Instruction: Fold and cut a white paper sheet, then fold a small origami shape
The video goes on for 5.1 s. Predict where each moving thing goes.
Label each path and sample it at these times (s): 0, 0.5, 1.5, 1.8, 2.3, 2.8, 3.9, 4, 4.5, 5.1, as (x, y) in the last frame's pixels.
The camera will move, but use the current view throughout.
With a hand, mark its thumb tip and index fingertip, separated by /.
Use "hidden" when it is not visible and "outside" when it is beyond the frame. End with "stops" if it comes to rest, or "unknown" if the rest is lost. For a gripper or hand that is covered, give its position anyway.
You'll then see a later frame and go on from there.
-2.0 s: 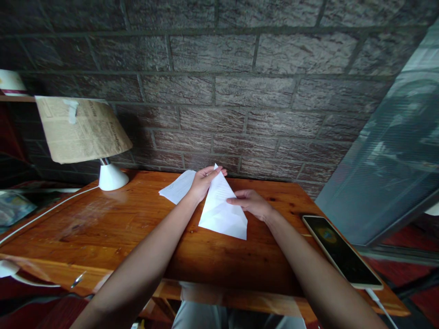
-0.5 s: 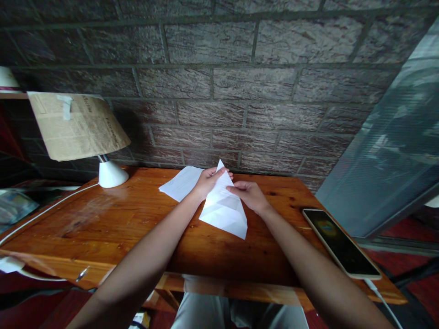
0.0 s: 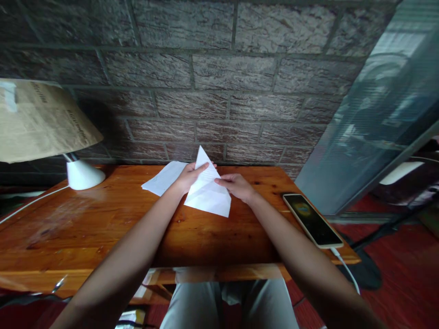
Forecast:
folded white paper sheet: (207, 189) (218, 193) (221, 197) (221, 192) (219, 190) (220, 186) (217, 176) (217, 177) (221, 175) (215, 180)
left hand: (216, 166)/(218, 166) (218, 169)/(219, 170) (223, 176)/(221, 179) (221, 171)/(219, 174) (216, 168)/(217, 175) (216, 171)/(217, 174) (210, 171)/(211, 171) (210, 171)/(212, 172) (212, 174)/(214, 172) (208, 164)/(207, 164)
right hand: (217, 182)/(217, 186) (273, 208)/(270, 212) (362, 233)/(351, 239) (245, 178)/(246, 176) (223, 180)/(223, 182) (226, 180)/(225, 181) (231, 181)/(231, 182) (232, 181)/(232, 181) (237, 172)/(236, 173) (231, 179)/(230, 175)

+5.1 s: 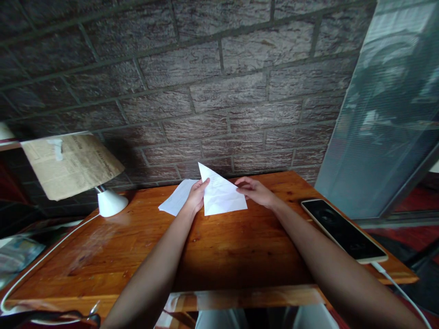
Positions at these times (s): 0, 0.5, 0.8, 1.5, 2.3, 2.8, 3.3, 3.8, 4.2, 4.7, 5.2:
folded white paper sheet: (221, 194) (220, 191) (218, 207) (235, 224) (231, 219) (213, 205) (214, 200) (213, 202) (213, 205) (216, 206) (216, 193)
left hand: (212, 178)/(212, 179) (215, 180)/(217, 179) (204, 177)/(204, 173) (220, 177)/(223, 178) (219, 178)/(220, 182) (196, 171)/(198, 176) (201, 173)/(203, 176) (206, 179)/(204, 177) (199, 177)/(197, 174) (198, 174)/(200, 175) (211, 181)/(213, 178)
right hand: (236, 190)/(235, 186) (236, 187)/(233, 186) (232, 199)/(229, 195) (226, 194)/(226, 197) (225, 195)/(224, 197) (224, 204)/(224, 207) (227, 199)/(227, 202) (227, 201)/(228, 204) (226, 204)/(229, 208) (226, 203)/(229, 208) (228, 194)/(229, 197)

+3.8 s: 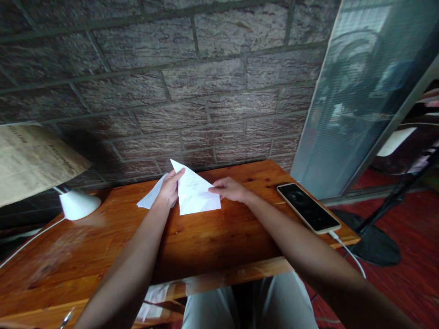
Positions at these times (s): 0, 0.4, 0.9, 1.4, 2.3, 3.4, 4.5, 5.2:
folded white paper sheet: (195, 193) (195, 196) (198, 197) (197, 183) (194, 171) (200, 163) (195, 163) (196, 165)
left hand: (187, 170)/(185, 169) (180, 169)/(177, 165) (179, 166)/(181, 166) (191, 172)/(194, 169) (194, 178)/(196, 174) (201, 175)/(201, 174) (205, 175)/(206, 172) (205, 173)/(205, 173)
right hand: (208, 190)/(209, 194) (208, 194)/(211, 197) (208, 193)/(211, 197) (209, 184)/(210, 187) (213, 181)/(211, 180) (219, 170)/(219, 171) (206, 181)/(207, 182) (203, 190)/(205, 188)

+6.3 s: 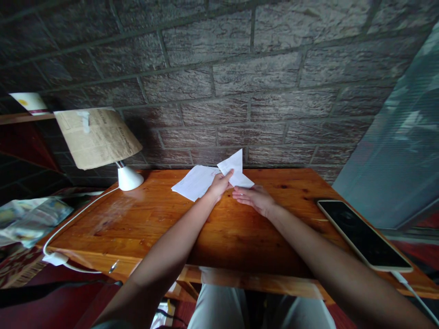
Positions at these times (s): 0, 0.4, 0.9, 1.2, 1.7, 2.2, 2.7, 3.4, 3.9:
folded white paper sheet: (235, 170) (231, 173) (241, 163) (235, 165) (235, 166) (235, 160) (230, 167) (230, 165) (232, 158)
left hand: (235, 169)/(236, 176) (216, 161)/(224, 168) (243, 177)/(243, 177) (229, 166)/(227, 167) (225, 163)/(225, 165) (236, 166)/(236, 173) (221, 162)/(221, 168) (215, 159)/(219, 163) (235, 170)/(234, 169)
right hand: (233, 187)/(233, 188) (231, 189)/(231, 189) (240, 182)/(238, 183) (232, 185)/(232, 186) (237, 182)/(237, 184) (239, 177)/(237, 183) (233, 188)/(232, 190) (237, 184)/(237, 185) (240, 183)/(240, 183)

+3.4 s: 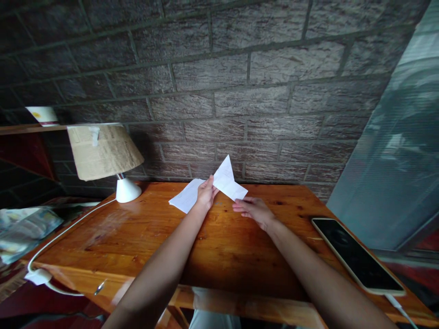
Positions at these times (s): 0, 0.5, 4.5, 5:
folded white paper sheet: (228, 181) (230, 174) (243, 204) (234, 215)
left hand: (214, 174)/(217, 178) (233, 186)/(231, 185) unknown
right hand: (235, 199)/(234, 201) (237, 199)/(237, 198) (247, 204)/(248, 203) (241, 204)/(237, 206)

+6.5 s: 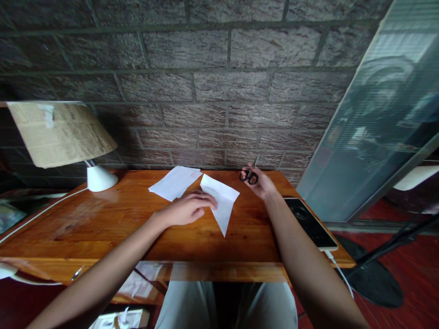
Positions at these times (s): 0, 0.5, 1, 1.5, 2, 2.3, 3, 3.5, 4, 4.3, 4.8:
folded white paper sheet: (221, 201) (221, 209) (216, 212) (215, 213) (213, 210) (213, 211) (215, 215) (214, 209) (210, 207) (206, 200) (202, 204)
black-handled scissors: (250, 174) (238, 173) (236, 177) (238, 182) (240, 192) (251, 196) stops
left hand: (204, 208)/(215, 212) (222, 222)/(227, 209) (213, 214)/(215, 207) (212, 219)/(216, 203) (211, 217)/(213, 203) (211, 217)/(214, 206) (213, 221)/(223, 214) (212, 217)/(220, 207) (202, 188)/(207, 184) (216, 173)/(212, 173) (211, 176)/(210, 176)
right hand: (250, 168)/(250, 164) (240, 177)/(238, 168) (236, 180)/(235, 173) (235, 187)/(237, 186) (236, 194)/(235, 191) (225, 188)/(227, 193) (215, 195)/(218, 199) (216, 194)/(216, 196) (214, 193)/(215, 192) (215, 185)/(215, 186) (209, 192)/(208, 192)

